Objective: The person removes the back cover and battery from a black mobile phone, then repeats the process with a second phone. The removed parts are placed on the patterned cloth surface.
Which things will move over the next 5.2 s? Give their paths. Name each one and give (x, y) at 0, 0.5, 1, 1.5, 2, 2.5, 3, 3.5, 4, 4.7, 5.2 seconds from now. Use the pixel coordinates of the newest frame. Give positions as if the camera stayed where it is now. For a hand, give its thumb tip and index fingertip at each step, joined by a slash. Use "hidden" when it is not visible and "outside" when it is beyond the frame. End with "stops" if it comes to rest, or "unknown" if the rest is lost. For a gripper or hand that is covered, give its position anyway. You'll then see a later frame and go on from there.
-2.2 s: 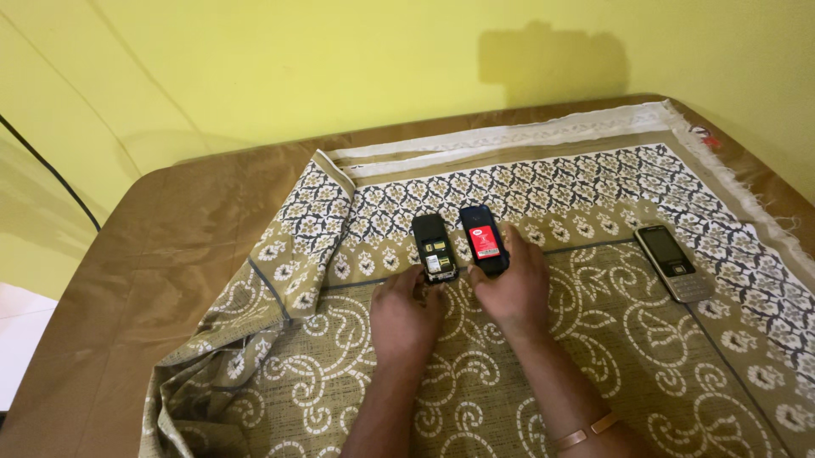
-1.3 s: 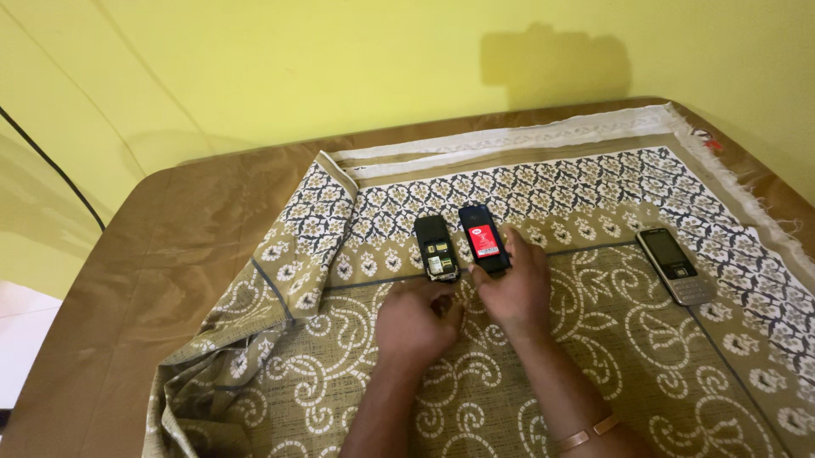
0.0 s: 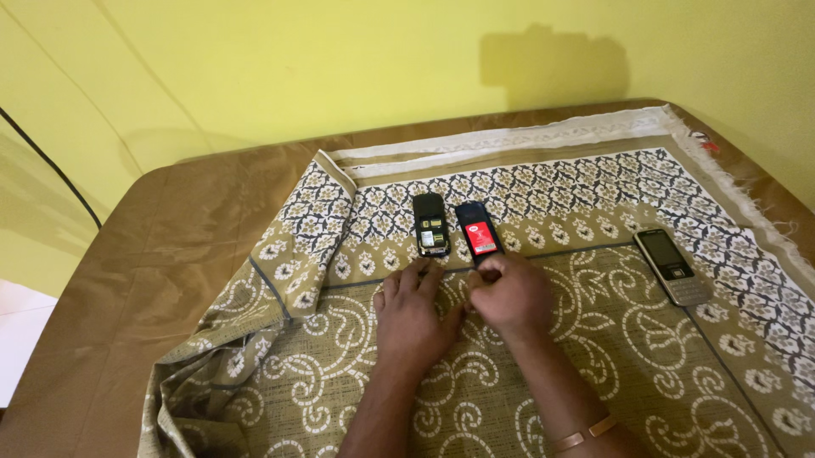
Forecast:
dark back cover with red battery: (479, 234) (476, 221) (472, 215) stops
silver keypad phone with black back: (670, 266) (670, 266) (670, 266) (670, 266) (670, 266) (670, 266) (670, 266) (670, 266) (690, 290) (532, 282) (472, 294)
left hand: (466, 313)/(436, 267) (467, 315)/(441, 268) (468, 316)/(442, 270) (467, 311)/(436, 267) (473, 312)/(423, 255) (467, 309)/(432, 261) (467, 311)/(435, 265) (468, 311)/(434, 264) (463, 307)/(435, 262) (450, 297)/(439, 272) (442, 282)/(436, 269)
right hand: (474, 276)/(481, 277) (466, 274)/(473, 255) (466, 270)/(470, 260) (469, 273)/(480, 258) (465, 274)/(494, 235) (461, 279)/(485, 234) (459, 278)/(489, 239) (471, 268)/(494, 236) (596, 237)/(624, 221) (510, 293)/(542, 262) (474, 290)/(459, 275)

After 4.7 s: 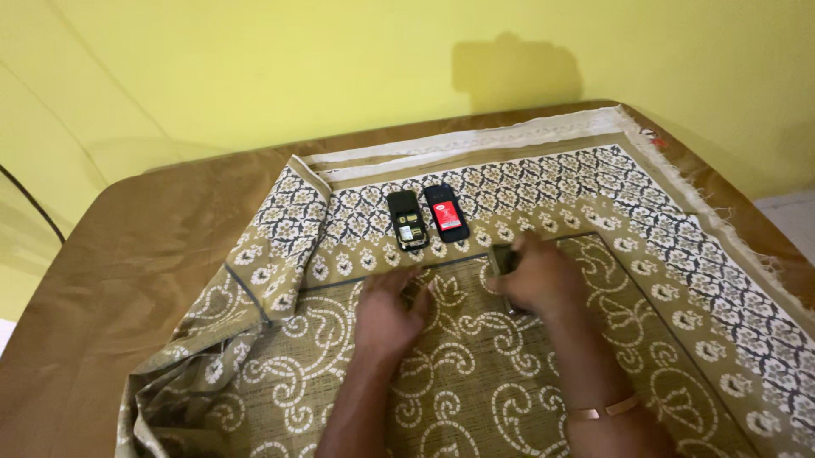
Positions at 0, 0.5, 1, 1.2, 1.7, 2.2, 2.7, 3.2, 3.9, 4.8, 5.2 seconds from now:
silver keypad phone with black back: (506, 274) (449, 288) (429, 283) (433, 284) (432, 286) (432, 284) (431, 283) (430, 287) (423, 286) (420, 292) (420, 293)
left hand: (429, 293)/(417, 269) (421, 278)/(414, 266) (409, 281)/(413, 265) (413, 279)/(415, 258) (418, 281)/(423, 267) (432, 284)/(424, 271) (428, 282)/(417, 267) (430, 278)/(414, 264) (410, 273)/(407, 258) (407, 281)/(408, 265) (409, 280)/(409, 264)
right hand: (486, 287)/(515, 255) (451, 285)/(437, 271) (441, 279)/(426, 259) (444, 273)/(431, 260) (443, 276)/(427, 263) (442, 274)/(429, 261) (441, 271)/(423, 264) (442, 275)/(425, 267) (442, 284)/(429, 269) (439, 283)/(433, 278) (439, 282)/(432, 276)

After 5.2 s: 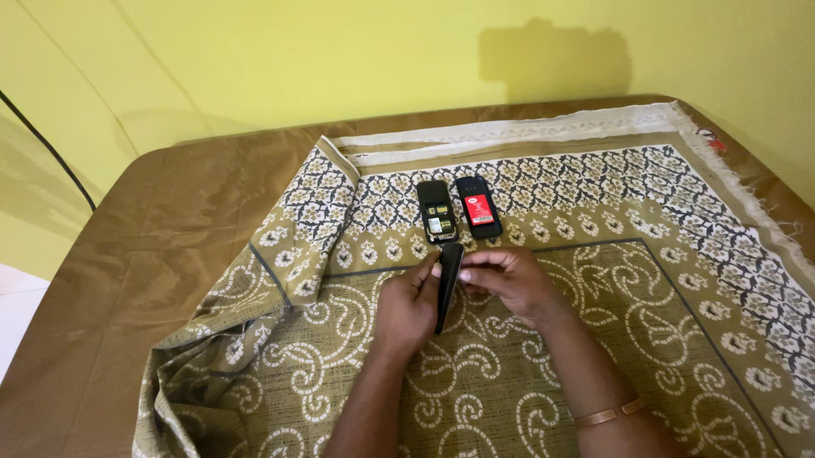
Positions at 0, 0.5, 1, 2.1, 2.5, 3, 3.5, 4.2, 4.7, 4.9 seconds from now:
silver keypad phone with black back: (447, 285) (449, 286) (448, 286) (446, 294) (446, 293) (447, 286) (448, 285) (445, 288) (462, 305) (468, 263)
left hand: (435, 271)/(436, 254) (436, 273)/(435, 254) (444, 273)/(427, 243) (439, 268)/(437, 253) (440, 269)/(438, 252) (440, 271)/(435, 248) (448, 277)/(432, 250) (470, 295)/(428, 240) (452, 293)/(426, 247) (443, 276)/(430, 233)
right hand: (465, 275)/(458, 269) (468, 274)/(460, 267) (476, 262)/(461, 251) (461, 285)/(451, 247) (461, 283)/(451, 248) (464, 274)/(456, 245) (464, 272)/(456, 247) (458, 281)/(455, 236) (463, 276)/(452, 254) (484, 242)/(466, 230)

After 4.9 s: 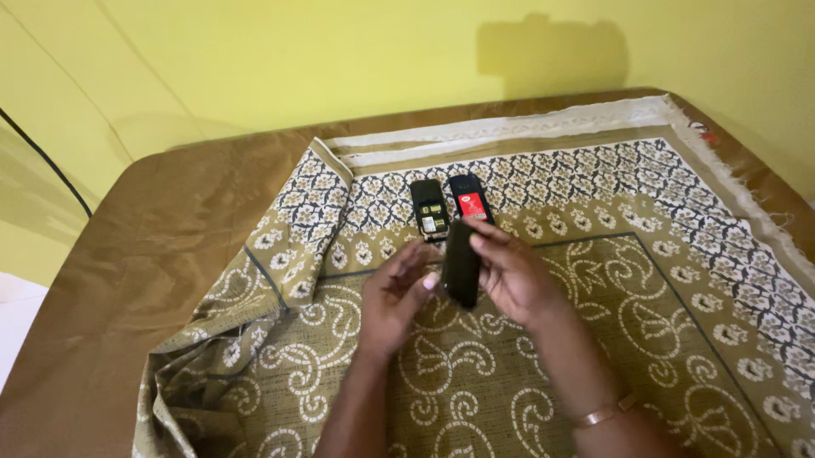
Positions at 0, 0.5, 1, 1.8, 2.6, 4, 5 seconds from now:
silver keypad phone with black back: (461, 263) (454, 260) (450, 260) (451, 280) (465, 290) (465, 279) (461, 285)
left hand: (436, 276)/(422, 234) (469, 286)/(434, 241) (464, 287)/(432, 241) (460, 296)/(444, 248) (470, 306)/(464, 257) (469, 301)/(467, 258) (469, 301)/(456, 261)
right hand: (476, 242)/(458, 230) (469, 241)/(449, 237) (467, 240)/(446, 235) (474, 266)/(460, 258) (478, 297)/(458, 277) (474, 295)/(457, 283) (473, 283)/(452, 270)

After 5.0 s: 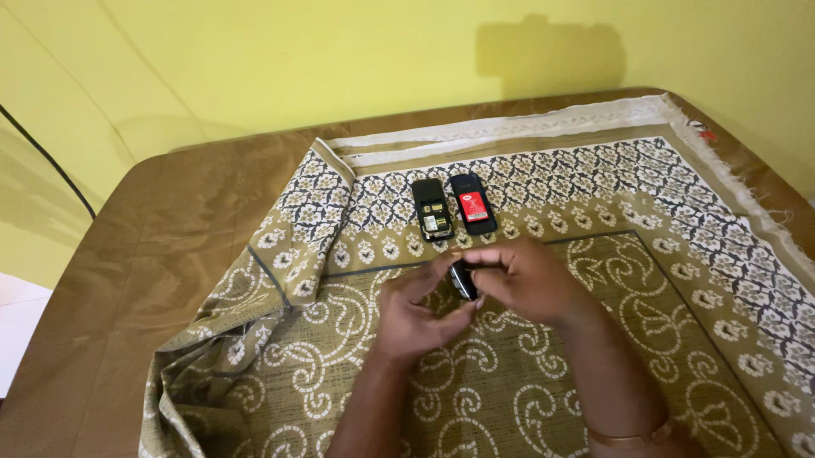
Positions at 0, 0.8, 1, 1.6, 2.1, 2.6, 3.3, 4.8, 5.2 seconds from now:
silver keypad phone with black back: (463, 281) (461, 281) (463, 284) (463, 288) (465, 279) (470, 278) (453, 272) (440, 308) (442, 306)
left hand: (472, 297)/(458, 257) (471, 299)/(464, 256) (475, 305)/(469, 261) (482, 306)/(479, 264) (469, 301)/(478, 275) (468, 299)/(474, 272) (463, 293)/(466, 264) (435, 266)/(452, 303) (436, 268)/(450, 310)
right hand: (475, 279)/(454, 266) (475, 283)/(460, 271) (474, 288)/(461, 279) (474, 294)/(459, 286) (470, 292)/(462, 286) (469, 289)/(451, 276) (457, 282)/(456, 289) (432, 336)/(450, 266) (433, 328)/(453, 270)

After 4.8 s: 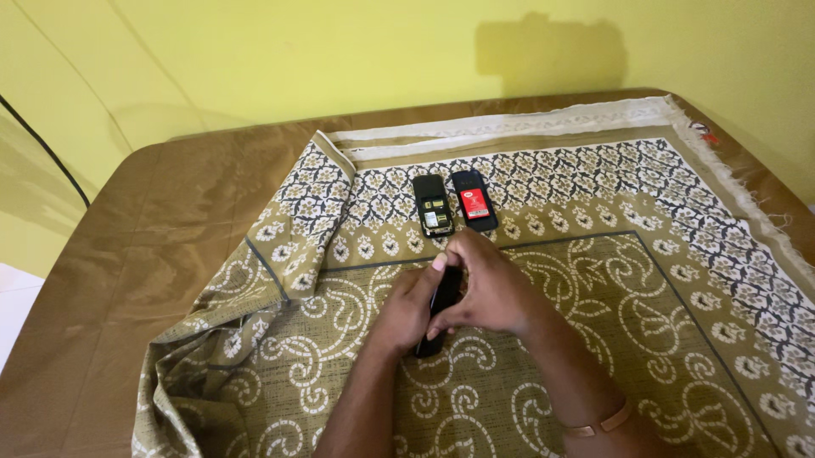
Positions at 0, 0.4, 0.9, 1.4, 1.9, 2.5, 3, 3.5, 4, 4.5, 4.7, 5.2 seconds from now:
silver keypad phone with black back: (441, 303) (442, 301) (442, 301) (441, 301) (449, 301) (428, 264) (438, 273) (437, 278) (442, 282) stops
left hand: (436, 261)/(453, 298) (437, 263)/(450, 305) (441, 262)/(456, 303) (426, 257)/(449, 301) (444, 261)/(462, 298) (427, 267)/(438, 262) (442, 279)/(446, 245) (414, 268)/(442, 253) (432, 261)/(443, 271) (431, 263)/(440, 281) (429, 263)/(440, 270) (430, 266)/(434, 270)
right hand: (431, 331)/(451, 261) (432, 324)/(454, 265) (435, 322)/(457, 266) (432, 324)/(453, 264) (442, 323)/(455, 270) (431, 304)/(433, 248) (462, 267)/(439, 275) (455, 270)/(433, 281) (457, 273)/(438, 287) (452, 278)/(436, 289) (451, 279)/(433, 283) (433, 289)/(411, 284)

